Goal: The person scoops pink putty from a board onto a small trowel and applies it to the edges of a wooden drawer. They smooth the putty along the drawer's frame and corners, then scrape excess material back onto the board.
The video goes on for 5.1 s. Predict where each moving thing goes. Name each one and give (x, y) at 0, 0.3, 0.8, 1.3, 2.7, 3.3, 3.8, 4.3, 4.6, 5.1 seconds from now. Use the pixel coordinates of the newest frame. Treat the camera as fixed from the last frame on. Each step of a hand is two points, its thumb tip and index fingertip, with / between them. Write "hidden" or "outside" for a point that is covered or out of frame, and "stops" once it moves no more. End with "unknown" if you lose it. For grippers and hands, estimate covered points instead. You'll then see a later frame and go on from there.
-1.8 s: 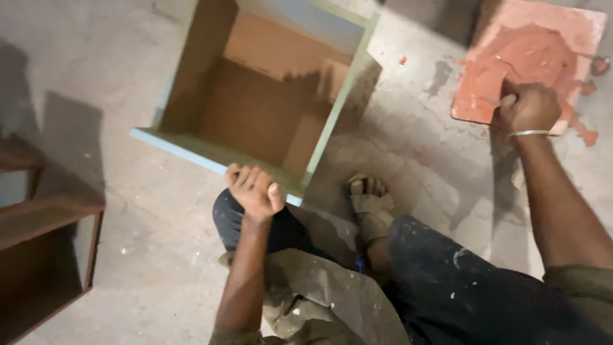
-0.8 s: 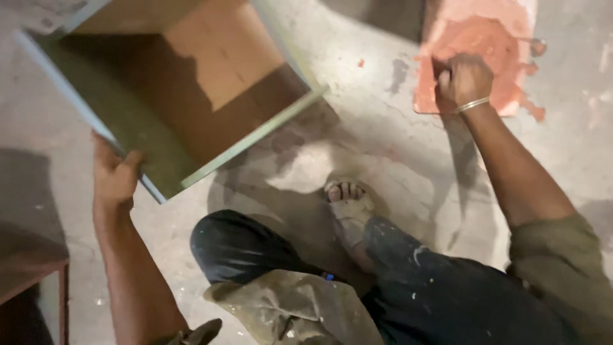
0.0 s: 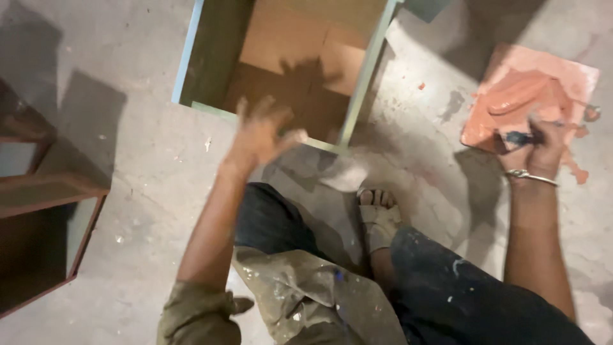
blue-green wooden drawer: (287, 58) (311, 45) stops
small putty trowel with dark handle: (517, 113) (481, 117) (509, 260) (541, 249) (394, 91) (390, 89) (386, 93) (388, 99) (381, 101) (381, 104)
left hand: (298, 130)/(278, 96) (395, 169)/(393, 144) (452, 255)/(477, 244) (519, 213)/(559, 197) (371, 77)/(380, 68) (364, 75)/(374, 66) (363, 79)/(374, 70) (362, 86)/(371, 77) (357, 88)/(367, 79) (354, 92)/(365, 81)
right hand: (529, 122)/(526, 106) (500, 130)/(492, 99) outside/(571, 208) outside (467, 52)/(457, 19) (454, 19)/outside (459, 33)/outside (451, 16)/outside (457, 20)/outside (449, 28)/outside

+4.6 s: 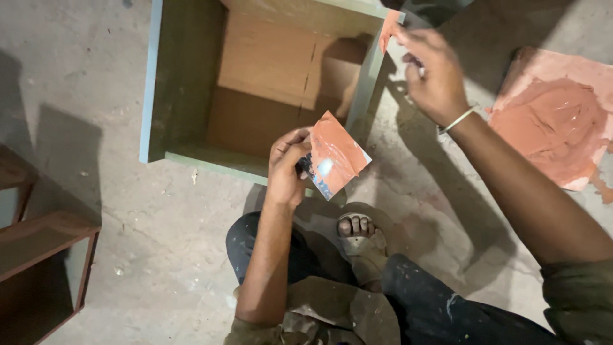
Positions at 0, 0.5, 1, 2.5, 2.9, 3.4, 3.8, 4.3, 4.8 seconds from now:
small putty trowel with dark handle: (333, 155) (333, 160) (317, 182) (280, 192) (283, 206) (304, 222) (293, 216) (299, 214) (337, 217)
left hand: (307, 143)/(317, 132) (304, 148)/(314, 135) (287, 177)/(294, 161) (258, 186)/(268, 173) (261, 201)/(269, 187) (288, 213)/(295, 198) (271, 208)/(279, 197) (277, 205)/(286, 195) (323, 199)/(333, 194)
right hand: (410, 65)/(396, 33) (405, 68)/(397, 12) (389, 134)/(371, 97) (365, 185)/(337, 160) (367, 197)/(330, 176) (352, 224)/(323, 213) (358, 211)/(347, 172) (348, 179)/(355, 148) (377, 217)/(348, 203)

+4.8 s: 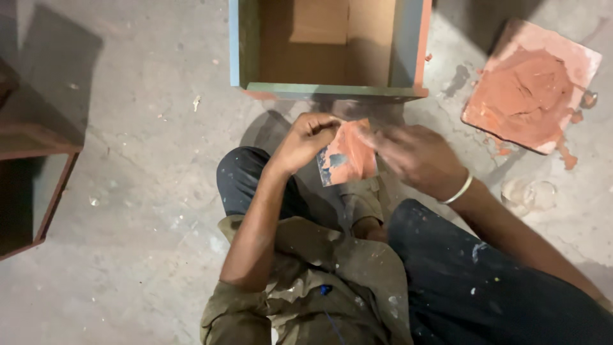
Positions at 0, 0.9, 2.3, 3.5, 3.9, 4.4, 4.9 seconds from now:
small putty trowel with dark handle: (347, 153) (341, 131) (325, 138) (331, 124) (321, 120) (311, 125) (307, 131)
left hand: (335, 132)/(345, 129) (320, 124)/(329, 114) (305, 128)/(314, 116) (309, 117)/(319, 105) (297, 117)/(306, 102) (290, 120)/(300, 104) (287, 128)/(296, 112)
right hand: (390, 151)/(366, 130) (397, 115)/(433, 76) (327, 114)/(347, 64) (359, 116)/(381, 73) (343, 96)/(373, 51) (314, 85)/(327, 51) (304, 89)/(315, 44)

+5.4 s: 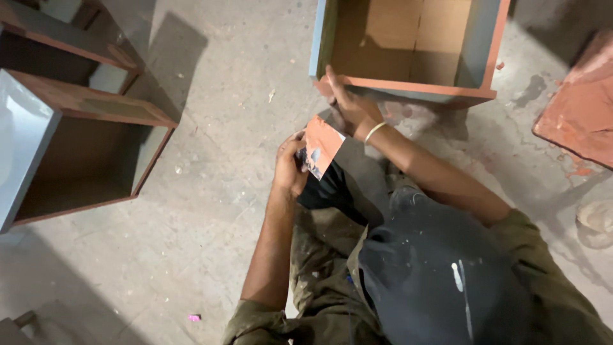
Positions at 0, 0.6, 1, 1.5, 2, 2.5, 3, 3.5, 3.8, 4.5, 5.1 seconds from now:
small putty trowel with dark handle: (321, 147) (311, 145) (318, 152) (327, 155) (372, 146) (377, 53) (387, 64) (382, 90) (387, 87) (386, 65) (374, 57)
left hand: (305, 144)/(314, 130) (300, 140)/(309, 128) (302, 147)/(314, 133) (308, 145)/(320, 133) (363, 121)/(372, 119) (355, 50)/(365, 37) (367, 52)/(376, 46) (373, 71)/(382, 73) (371, 71)/(380, 69) (369, 50)/(380, 45) (354, 41)/(368, 35)
right hand: (334, 109)/(329, 70) (366, 137)/(344, 113) (344, 98)/(334, 77) (352, 142)/(328, 110) (410, 131)/(382, 101) (442, 43)/outside (438, 0)/outside outside outside (424, 12)/outside (378, 3)/outside

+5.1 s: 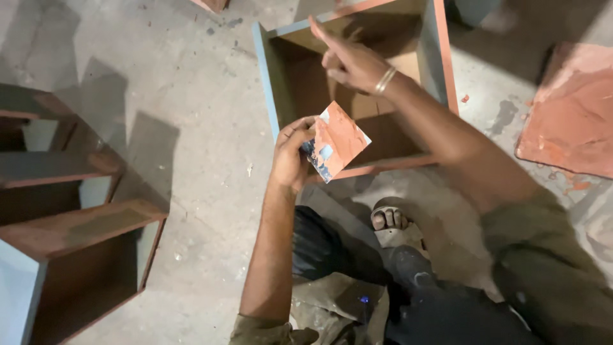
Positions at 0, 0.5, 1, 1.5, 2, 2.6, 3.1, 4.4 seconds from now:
small putty trowel with dark handle: (336, 143) (323, 129) (330, 131) (325, 140) (315, 145) (310, 142) (301, 154) (474, 178)
left hand: (313, 132)/(326, 122) (299, 128)/(310, 114) (305, 126)/(315, 112) (302, 138)/(313, 122) (295, 143)/(305, 129) (286, 142)/(298, 126) (280, 153)/(289, 137) (445, 160)/(458, 161)
right hand: (331, 79)/(313, 20) (375, 120)/(349, 102) (357, 60)/(351, 31) (305, 70)/(298, 21) (324, 63)/(324, 26) (290, 84)/(268, 40) (294, 78)/(261, 44) (553, 263)/(522, 220)

